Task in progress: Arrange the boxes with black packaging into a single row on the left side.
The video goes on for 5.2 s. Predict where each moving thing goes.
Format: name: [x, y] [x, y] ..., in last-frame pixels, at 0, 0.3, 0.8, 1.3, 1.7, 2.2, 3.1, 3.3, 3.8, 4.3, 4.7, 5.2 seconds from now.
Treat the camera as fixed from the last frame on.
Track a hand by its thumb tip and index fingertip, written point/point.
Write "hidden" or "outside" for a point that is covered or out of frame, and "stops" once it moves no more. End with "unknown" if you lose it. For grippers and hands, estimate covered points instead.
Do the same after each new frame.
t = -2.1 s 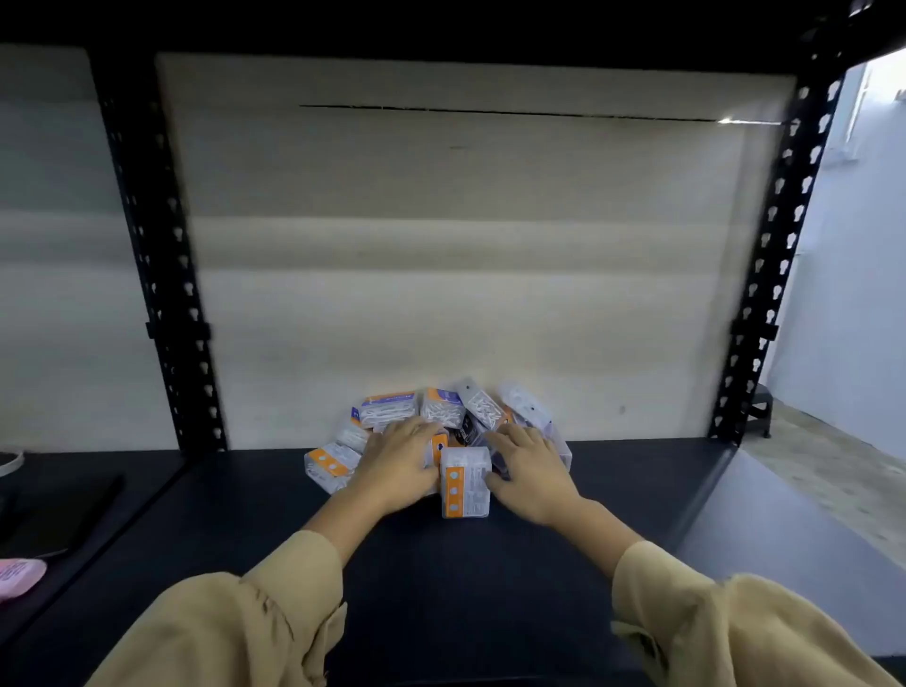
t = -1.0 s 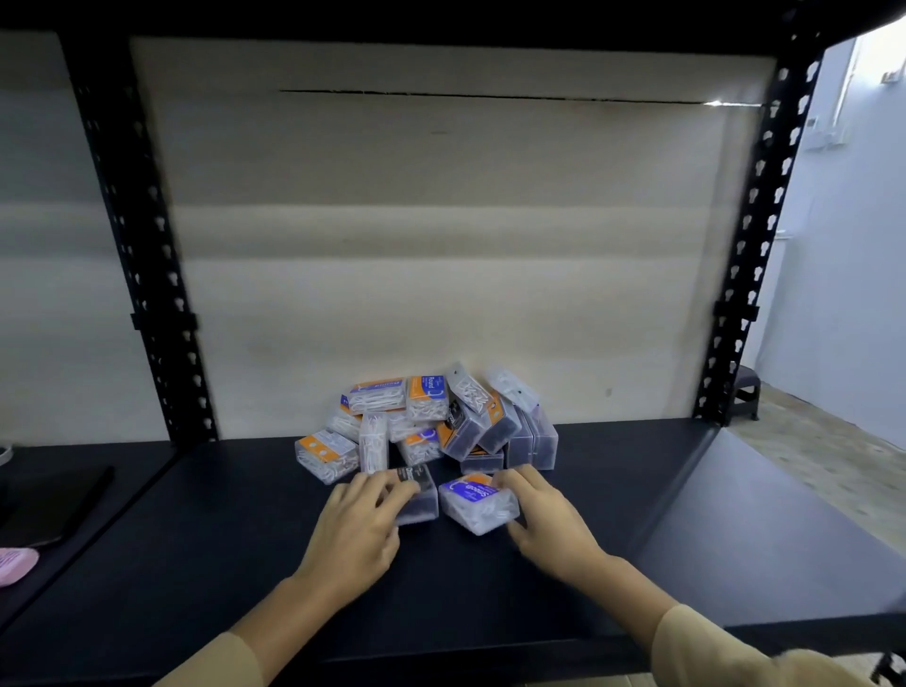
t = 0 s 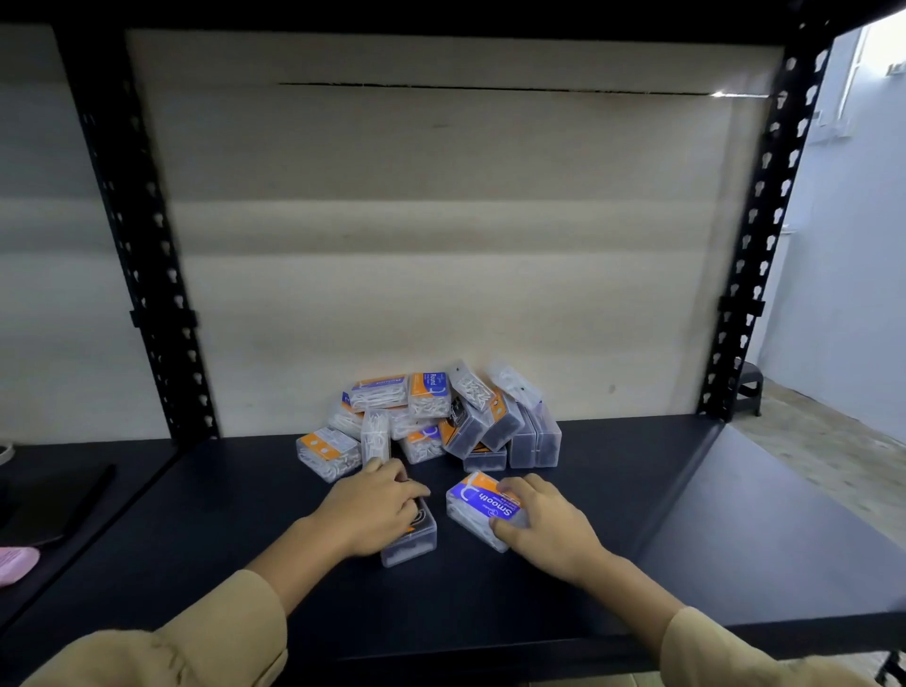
black Charcoal floss pick box: [411, 535] [373, 562] [371, 567] [343, 554] [311, 556] [303, 554] [227, 574] [244, 555] stops
white Smooth floss pick box: [486, 510] [494, 522] [494, 526] [505, 525] [504, 521] [501, 518] [388, 551] stops
white Round floss pick box: [375, 436] [375, 436] [375, 436] [375, 436] [375, 436] [375, 436] [375, 436] [375, 436] [376, 460] [356, 472] [393, 493] [395, 491]
black Charcoal floss pick box: [463, 429] [463, 429] [463, 429] [463, 429] [463, 429] [463, 429] [463, 429] [463, 429] [459, 429] [462, 427] [477, 439] [492, 491]
left hand: [417, 490]/[434, 477] [377, 511]/[391, 505] [351, 577]/[405, 522] [351, 592]/[359, 518] [314, 566]/[352, 520] [306, 559]/[344, 516] [237, 570]/[286, 522] [327, 498]/[332, 452] [398, 426]/[378, 390] [364, 444]/[362, 430] [413, 484]/[421, 463] [389, 504]/[386, 453]
right hand: [488, 514]/[495, 475] [493, 513]/[508, 502] [519, 519]/[450, 500] [508, 504]/[468, 487] [510, 524]/[475, 479] [498, 536]/[496, 486] [385, 552]/[384, 506] [410, 482]/[413, 473] [447, 453]/[467, 410] [452, 433]/[469, 397] [477, 447]/[489, 412] [507, 514]/[518, 479]

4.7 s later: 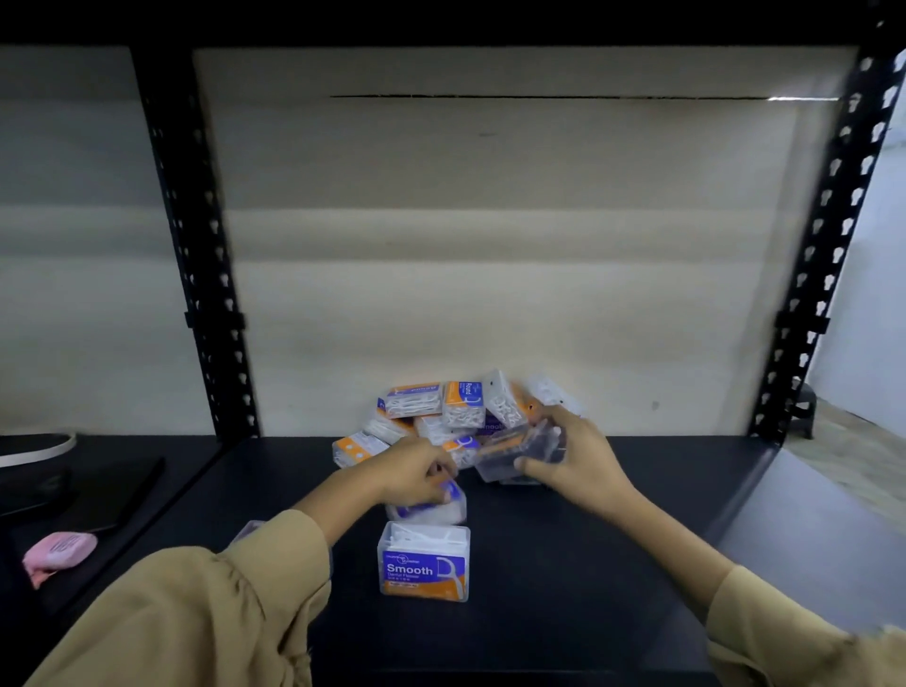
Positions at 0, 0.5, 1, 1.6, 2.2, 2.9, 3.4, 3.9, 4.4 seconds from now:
white Round floss pick box: [429, 503] [430, 501] [415, 489] [427, 497] [436, 506] [429, 500] [490, 514] [516, 548] [515, 556]
black Charcoal floss pick box: [515, 452] [530, 506] [538, 507] [542, 494] [497, 491] [483, 462] [338, 495] [302, 517] [297, 521]
left hand: [449, 494]/[457, 473] [424, 513]/[421, 461] [431, 496]/[430, 455] [412, 513]/[424, 478] [486, 470]/[499, 457] [463, 467]/[484, 451] [314, 496]/[348, 465] [272, 513]/[314, 488] [278, 510]/[305, 500]
right hand: [517, 460]/[529, 426] [545, 532]/[557, 496] [544, 535]/[548, 477] [550, 535]/[546, 460] [492, 473]/[476, 465] [449, 501]/[421, 491] [510, 500]/[477, 482] [533, 533]/[498, 513] [533, 540]/[497, 520]

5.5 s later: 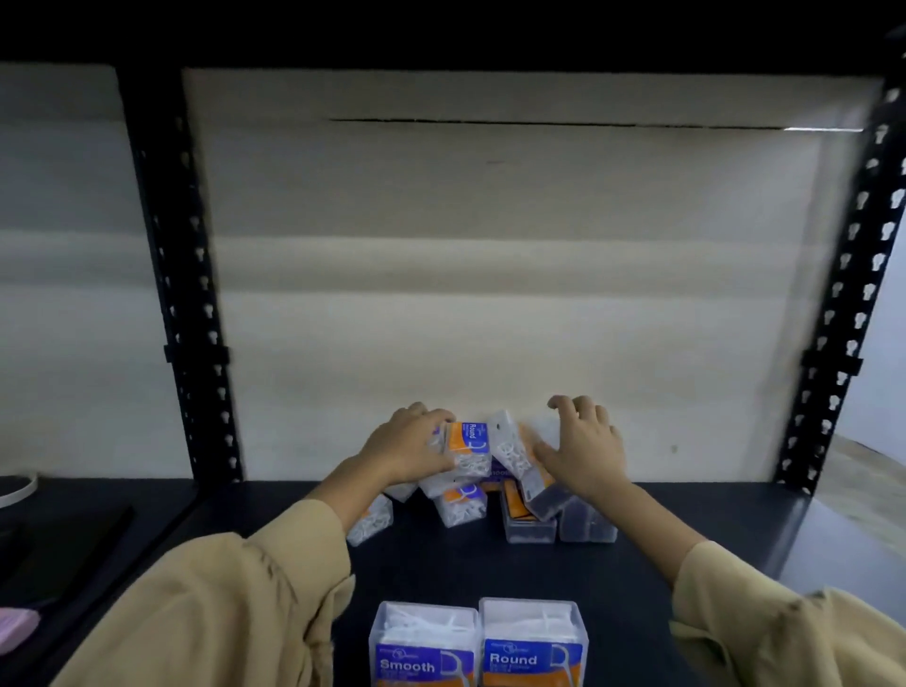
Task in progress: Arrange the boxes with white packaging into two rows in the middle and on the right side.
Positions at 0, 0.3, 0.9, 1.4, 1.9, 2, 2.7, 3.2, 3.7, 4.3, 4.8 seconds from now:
white Round floss pick box: [534, 644] [534, 644] [534, 644] [534, 644] [534, 644] [534, 644] [534, 644] [534, 644] [544, 647] [613, 680] [624, 682]
white Round floss pick box: [466, 448] [473, 450] [433, 460] [430, 534] [401, 555] [401, 554] [391, 547] [399, 534] [513, 541] [586, 612] [597, 609]
white Smooth floss pick box: [552, 432] [556, 432] [596, 454] [615, 569] [639, 577] [639, 576] [640, 576] [637, 583] [644, 575] stops
left hand: [456, 460]/[455, 415] [476, 480]/[480, 423] [442, 480]/[441, 435] [430, 539]/[426, 514] [387, 557]/[419, 509] [373, 562]/[414, 507] [382, 590]/[397, 522] [398, 537]/[409, 502] [517, 539]/[524, 505] [590, 617]/[604, 592] [598, 603]/[622, 589]
right hand: [532, 426]/[552, 402] [536, 435]/[566, 418] [593, 463]/[599, 434] [642, 646]/[622, 579] [637, 550]/[633, 514] [638, 566]/[633, 512] [633, 594]/[628, 543] [613, 582]/[610, 535] [561, 657]/[549, 602] outside/[648, 641] outside/[658, 638]

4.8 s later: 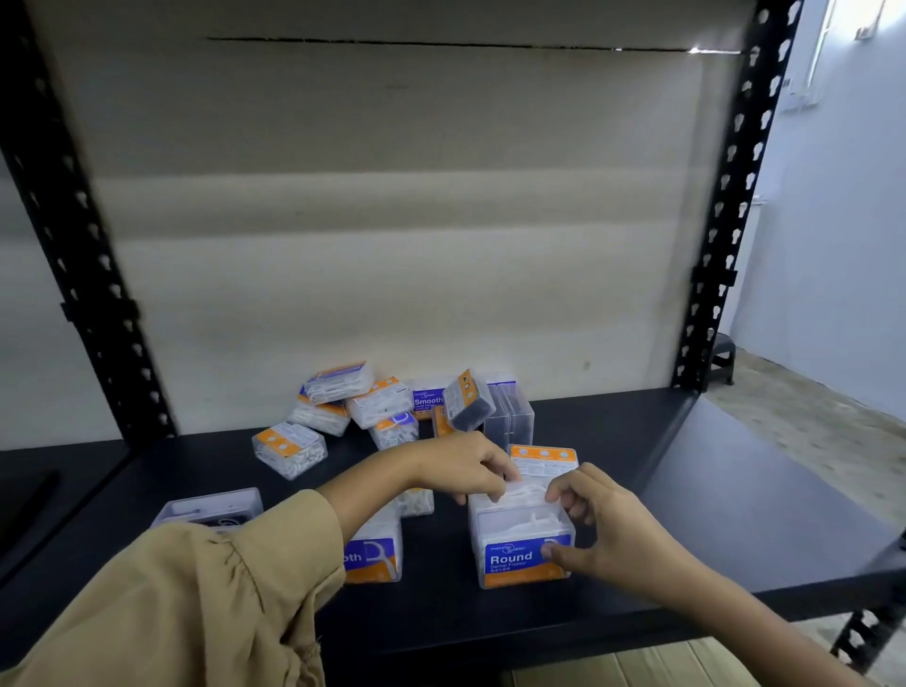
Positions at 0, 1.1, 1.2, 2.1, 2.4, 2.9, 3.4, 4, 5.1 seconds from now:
white Smooth floss pick box: [544, 462] [536, 453] [540, 453] [534, 441] [522, 425] [472, 399] [334, 450] [358, 489] [353, 513]
white Round floss pick box: [415, 500] [396, 468] [384, 463] [373, 456] [397, 471] [407, 472] [405, 474] [500, 468] [510, 484]
left hand: [501, 489]/[526, 477] [409, 465]/[419, 436] [387, 454]/[405, 441] [374, 446]/[377, 414] [403, 467]/[412, 432] [471, 401]/[464, 360] [335, 460]/[347, 425] [359, 489]/[377, 478] [372, 492]/[382, 509]
right hand: [534, 551]/[544, 505] [537, 445]/[540, 446] [544, 430]/[550, 450] [532, 435]/[538, 421] [534, 423]/[541, 413] [488, 415]/[493, 394] [420, 471]/[399, 443] [516, 461]/[495, 460] [496, 468]/[499, 486]

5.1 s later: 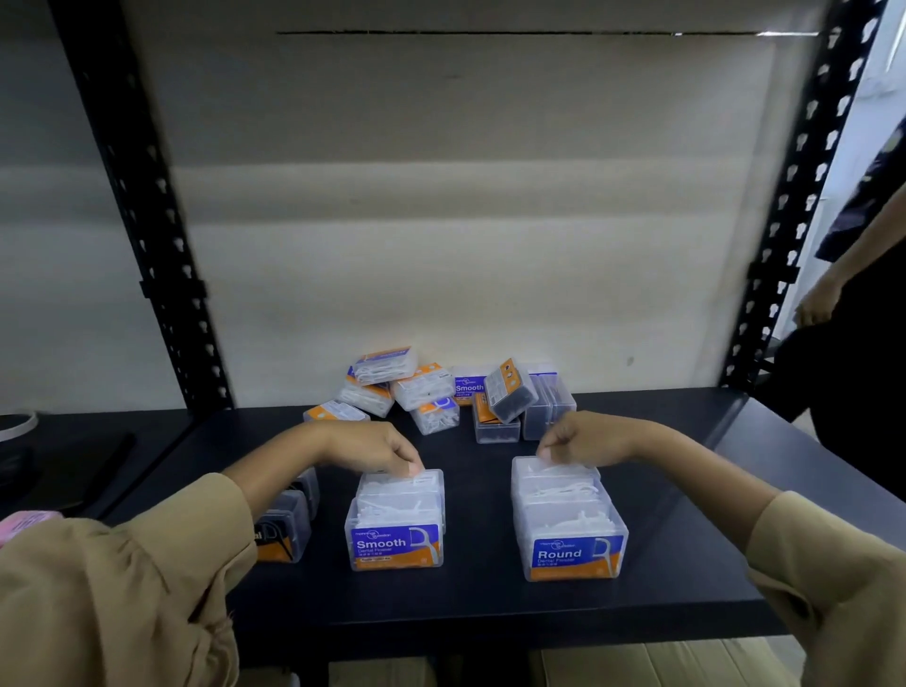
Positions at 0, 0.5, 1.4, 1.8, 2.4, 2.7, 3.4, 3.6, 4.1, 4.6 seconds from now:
white Round floss pick box: [384, 365] [388, 364] [386, 364] [389, 360] [400, 408] [398, 439] [439, 454] stops
black Charcoal floss pick box: [510, 390] [510, 390] [499, 391] [493, 397] [498, 416] [505, 416] [509, 390] [479, 377] [442, 376] [362, 395]
left hand: [419, 470]/[427, 486] [365, 358]/[362, 350] [372, 364]/[367, 371] [379, 352]/[368, 354] [378, 407]/[375, 391] [398, 415]/[398, 396] [467, 384]/[466, 391] [460, 347]/[460, 372] [420, 362]/[419, 356] [366, 362]/[360, 353]
right hand: [539, 455]/[540, 472] [531, 371]/[531, 375] [500, 381]/[516, 365] [498, 387]/[511, 371] [503, 410]/[511, 381] [510, 410]/[518, 382] [519, 391]/[524, 360] [497, 393]/[489, 362] [489, 411]/[485, 411] [460, 450]/[442, 418]

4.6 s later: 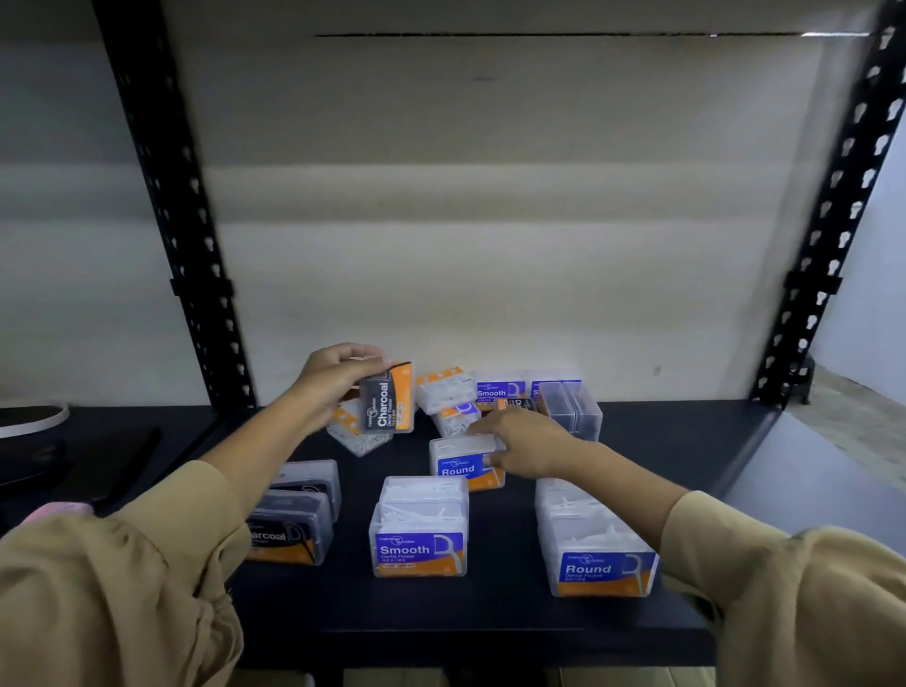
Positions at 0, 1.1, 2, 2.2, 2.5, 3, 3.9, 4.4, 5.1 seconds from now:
white Round floss pick box: [467, 462] [526, 459] [572, 460] stops
black Charcoal floss pick box: [386, 398] [320, 459] [297, 468] [291, 472] [291, 471] hidden hidden [306, 473] [306, 473]
white Smooth floss pick box: [444, 390] [444, 390] [444, 390] [444, 390] [444, 390] [446, 387] [440, 406] [402, 419] [394, 445]
black Charcoal floss pick box: [517, 423] [517, 423] [517, 423] [517, 423] [517, 423] [518, 418] [509, 433] [504, 443] [500, 444]
left hand: [391, 365]/[386, 356] [356, 436]/[349, 446] [326, 460]/[309, 464] [323, 463]/[314, 480] [328, 461]/[320, 478] [432, 389]/[429, 364] [453, 414]/[458, 365] [392, 444]/[395, 407] [384, 444]/[405, 412]
right hand: [484, 457]/[465, 424] [520, 441]/[505, 431] [564, 448]/[547, 460] [563, 448]/[547, 461] [570, 448]/[550, 461] [527, 408]/[522, 406] [504, 467]/[488, 402] [497, 456]/[501, 434] [483, 418]/[510, 433]

